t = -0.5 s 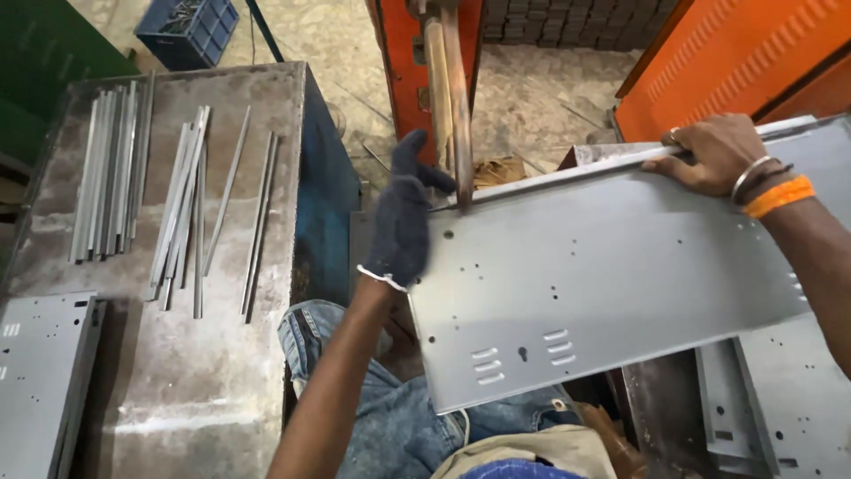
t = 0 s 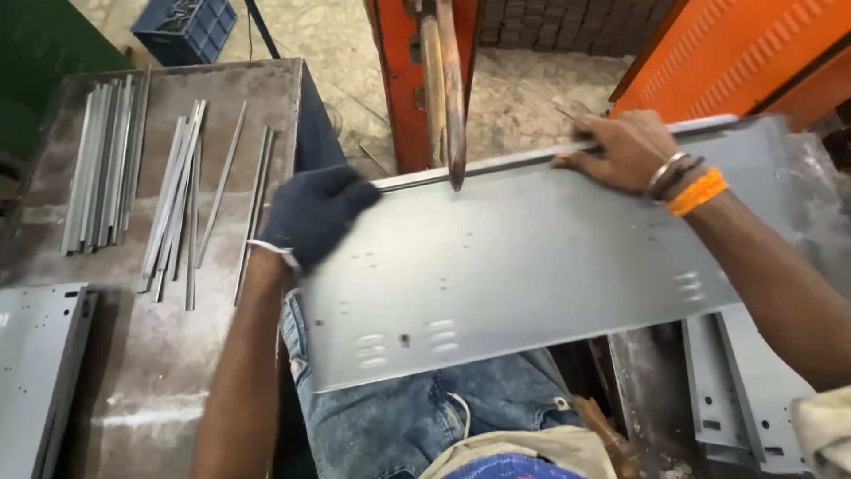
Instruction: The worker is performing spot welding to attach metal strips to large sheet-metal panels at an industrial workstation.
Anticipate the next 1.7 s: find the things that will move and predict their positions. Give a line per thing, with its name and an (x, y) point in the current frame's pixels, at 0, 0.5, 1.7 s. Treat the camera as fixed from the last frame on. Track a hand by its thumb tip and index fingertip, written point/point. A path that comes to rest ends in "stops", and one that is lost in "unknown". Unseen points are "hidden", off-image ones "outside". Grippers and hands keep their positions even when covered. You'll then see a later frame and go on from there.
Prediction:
large grey sheet-metal panel with edge strip: (545, 253) (434, 275) (392, 298)
left hand: (368, 184)/(363, 181) (278, 211)/(264, 190) (420, 206)/(402, 204)
right hand: (561, 161)/(588, 143) (514, 172)/(532, 170) (491, 194)/(502, 182)

